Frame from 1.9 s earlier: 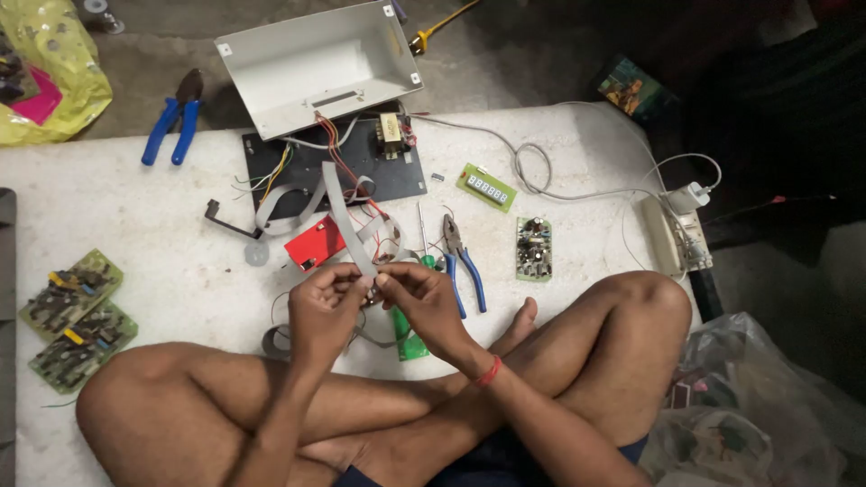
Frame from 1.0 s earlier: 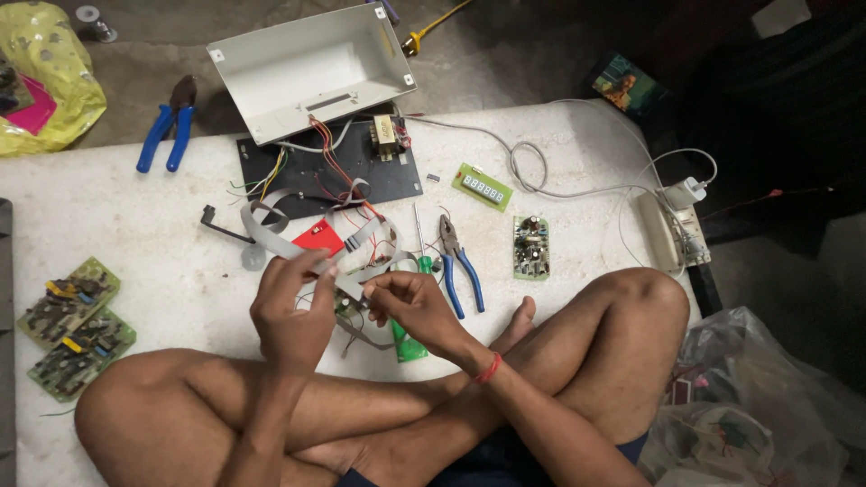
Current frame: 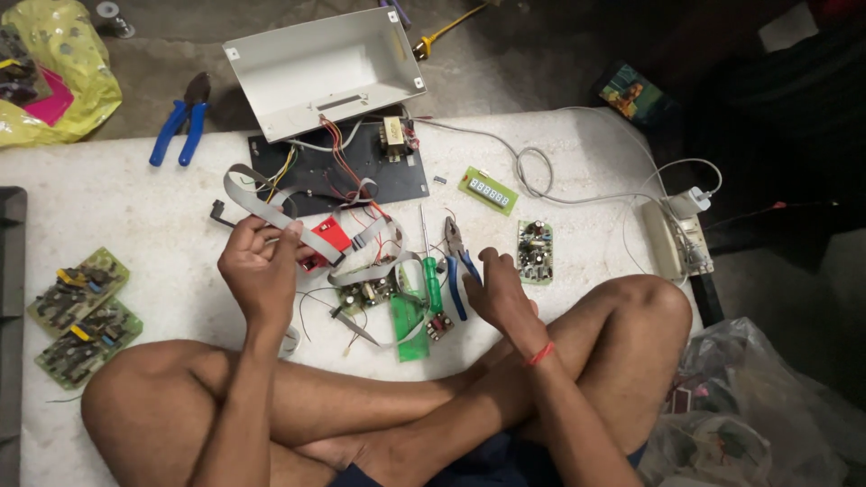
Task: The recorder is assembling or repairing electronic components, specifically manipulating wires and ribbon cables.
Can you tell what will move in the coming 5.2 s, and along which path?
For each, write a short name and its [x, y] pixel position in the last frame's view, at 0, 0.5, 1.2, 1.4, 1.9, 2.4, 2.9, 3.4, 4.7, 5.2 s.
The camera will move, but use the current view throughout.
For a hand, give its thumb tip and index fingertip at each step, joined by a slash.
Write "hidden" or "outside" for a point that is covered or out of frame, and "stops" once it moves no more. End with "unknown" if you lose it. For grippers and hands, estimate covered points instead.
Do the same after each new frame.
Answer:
long grey ribbon cable: [244, 198] [235, 182] [240, 177] [242, 175] [237, 182] [236, 179] stops
blue-handled combination pliers: [460, 258] [455, 259] [463, 258] [464, 247] [394, 269] [351, 280] [349, 274] [348, 274] [336, 274] [344, 263]
left hand: [296, 225]/[283, 214] [283, 217]/[248, 192] [297, 228]/[287, 207] [312, 235]/[288, 203] [292, 229]/[280, 205] [292, 225]/[280, 204] stops
right hand: [467, 278]/[481, 256] [452, 304]/[476, 279] [454, 277]/[460, 282] [457, 268]/[456, 270] [400, 298]/[398, 295] [358, 307]/[357, 292] [360, 302]/[359, 275] [352, 300]/[352, 288] [343, 294]/[354, 302] [349, 286]/[357, 282]

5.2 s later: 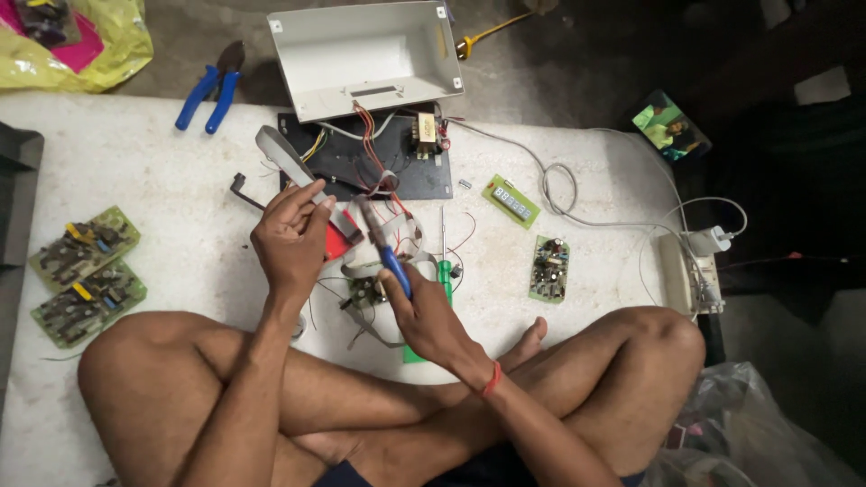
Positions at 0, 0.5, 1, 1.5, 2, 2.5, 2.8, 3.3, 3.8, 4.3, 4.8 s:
long grey ribbon cable: [277, 150] [277, 153] [297, 179] [322, 213] [319, 211] [324, 222] [329, 218] [367, 211] stops
blue-handled combination pliers: [384, 252] [383, 259] [453, 250] [493, 244] [506, 248] [504, 282] [485, 312] [466, 348] [472, 328] [504, 279] [480, 256]
left hand: [328, 204]/[320, 182] [324, 205]/[318, 186] [341, 227]/[327, 200] [391, 275]/[378, 255] [395, 284]/[376, 259] [399, 300]/[381, 265] [410, 303]/[386, 270] [409, 287]/[400, 282] [418, 296]/[398, 280] [410, 279]/[410, 263] [440, 286]/[433, 269]
right hand: [382, 275]/[388, 272] [378, 281]/[383, 291] [439, 275]/[433, 293] [448, 283]/[446, 269] [457, 287]/[453, 267] [444, 312]/[447, 290] [437, 325]/[442, 303] [430, 340]/[435, 324] [433, 330]/[439, 315] [460, 296]/[463, 279] [450, 293]/[443, 284]

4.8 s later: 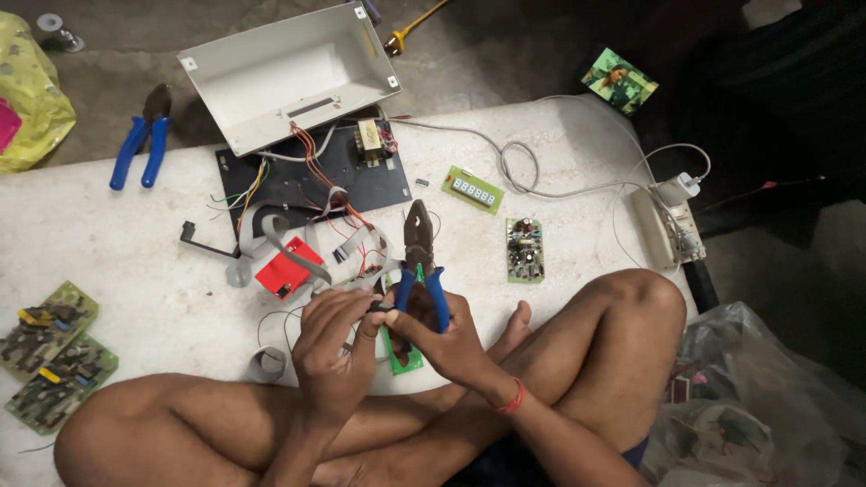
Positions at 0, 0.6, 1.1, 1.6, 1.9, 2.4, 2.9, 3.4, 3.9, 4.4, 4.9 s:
long grey ribbon cable: [281, 250] [269, 277] [253, 291] [252, 296] [254, 295] [258, 298] stops
blue-handled combination pliers: [419, 271] [409, 266] [409, 261] [412, 259] [429, 249] [448, 264] stops
left hand: [379, 312]/[368, 297] [371, 305]/[364, 295] [350, 295]/[342, 287] [341, 290]/[337, 283] [338, 288]/[335, 282] [342, 288]/[342, 284] [345, 289]/[346, 287] [345, 290]/[348, 284] [347, 291]/[350, 287] [346, 291]/[347, 287] [352, 292]/[352, 281]
right hand: [393, 315]/[387, 305] [386, 318]/[378, 304] [390, 306]/[379, 291] [393, 300]/[383, 290] [418, 283]/[418, 291] [447, 282]/[466, 289] [448, 293]/[460, 267] [457, 317]/[460, 270] [469, 311]/[461, 267] [469, 313]/[463, 270] [456, 309]/[459, 265]

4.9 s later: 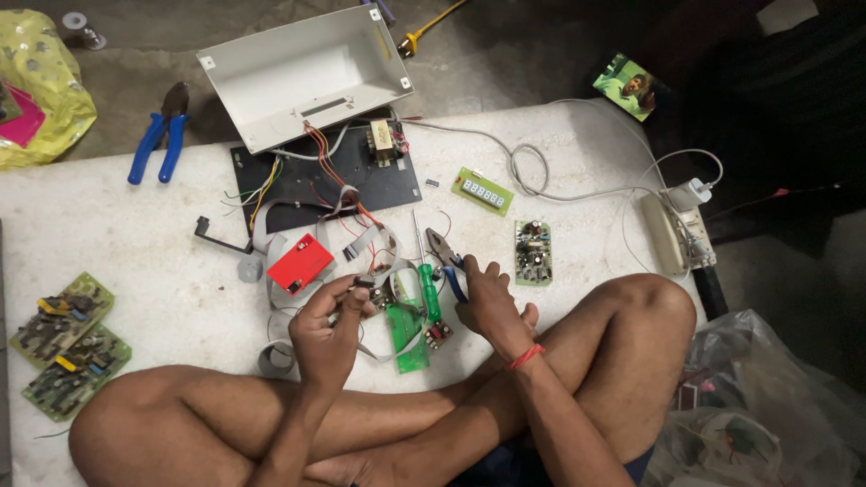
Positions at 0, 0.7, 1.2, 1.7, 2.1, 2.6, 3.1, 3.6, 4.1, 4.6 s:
long grey ribbon cable: [271, 298] [279, 291] [289, 310] [308, 297] [272, 315] [286, 376] [396, 243] [383, 228] [373, 236] [374, 281]
red and grey battery: [300, 264] [300, 264] [300, 264] [300, 264] [300, 264] [300, 264] [307, 271] [279, 272] [274, 282] [260, 277]
left hand: [363, 291]/[363, 280] [377, 302]/[378, 282] [411, 324]/[387, 270] [313, 316]/[299, 291] [222, 263]/[211, 266] [232, 321]/[244, 282] [322, 291]/[266, 234] [304, 281]/[267, 270] [310, 289]/[247, 260] [417, 258]/[407, 231]
right hand: [464, 310]/[468, 266] [398, 296]/[391, 281] [415, 298]/[409, 289] [481, 246]/[471, 242] [503, 252]/[489, 250] [550, 242]/[527, 239] [544, 238]/[521, 229] [535, 239]/[510, 229] [493, 253]/[479, 246] [448, 248]/[435, 233]

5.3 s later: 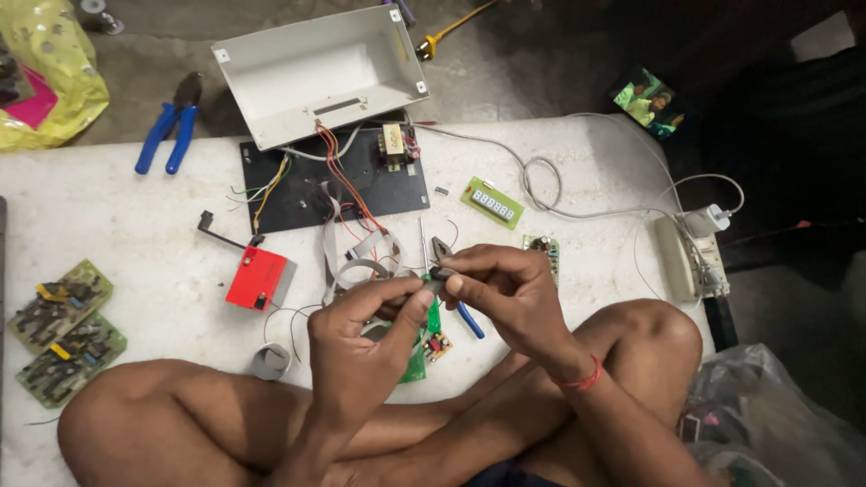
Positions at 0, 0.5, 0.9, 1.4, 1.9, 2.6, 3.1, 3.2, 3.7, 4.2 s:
left hand: [424, 297]/[421, 283] [429, 305]/[424, 278] [441, 312]/[419, 276] [430, 311]/[422, 285] [427, 306]/[423, 288] [426, 301]/[413, 287] [427, 297]/[427, 266] [427, 295]/[425, 272] [421, 295]/[409, 289] [427, 297]/[410, 283]
right hand: [455, 283]/[446, 265] [445, 302]/[449, 279] [443, 307]/[449, 294] [436, 311]/[441, 298] [445, 293]/[451, 269] [451, 286]/[438, 278] [450, 278]/[437, 300] [448, 280]/[425, 294] [430, 307]/[424, 281] [439, 287]/[431, 268]

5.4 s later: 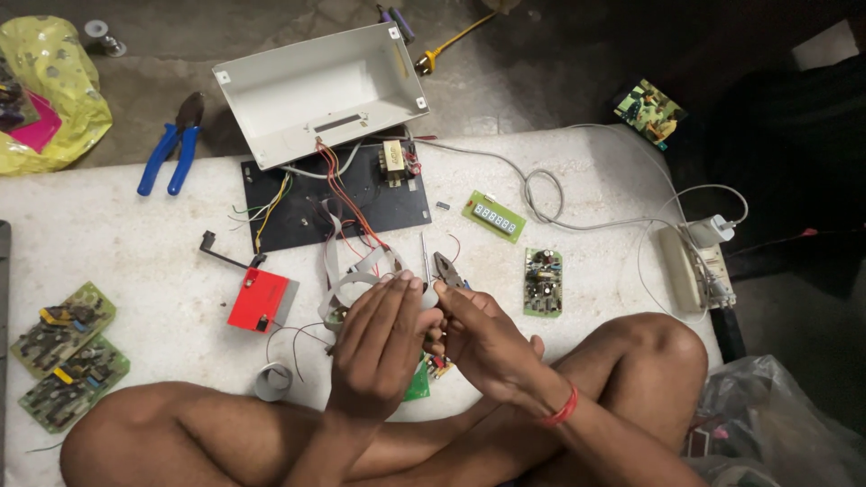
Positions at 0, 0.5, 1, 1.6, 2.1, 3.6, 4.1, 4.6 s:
long grey ribbon cable: [349, 283] [353, 282] [364, 290] [370, 294] [369, 297] stops
left hand: [432, 311]/[413, 280] [423, 309]/[417, 283] [411, 321]/[418, 316] [414, 324]/[426, 303] [424, 332]/[436, 306] [409, 333]/[430, 315] [418, 350]/[439, 316] [414, 334]/[418, 306]
right hand: [447, 286]/[432, 310] [437, 295]/[421, 309] [443, 335]/[403, 312] [426, 338]/[429, 308] [427, 331]/[448, 316] [417, 354]/[424, 322] [426, 343]/[438, 328] [413, 385]/[422, 273]

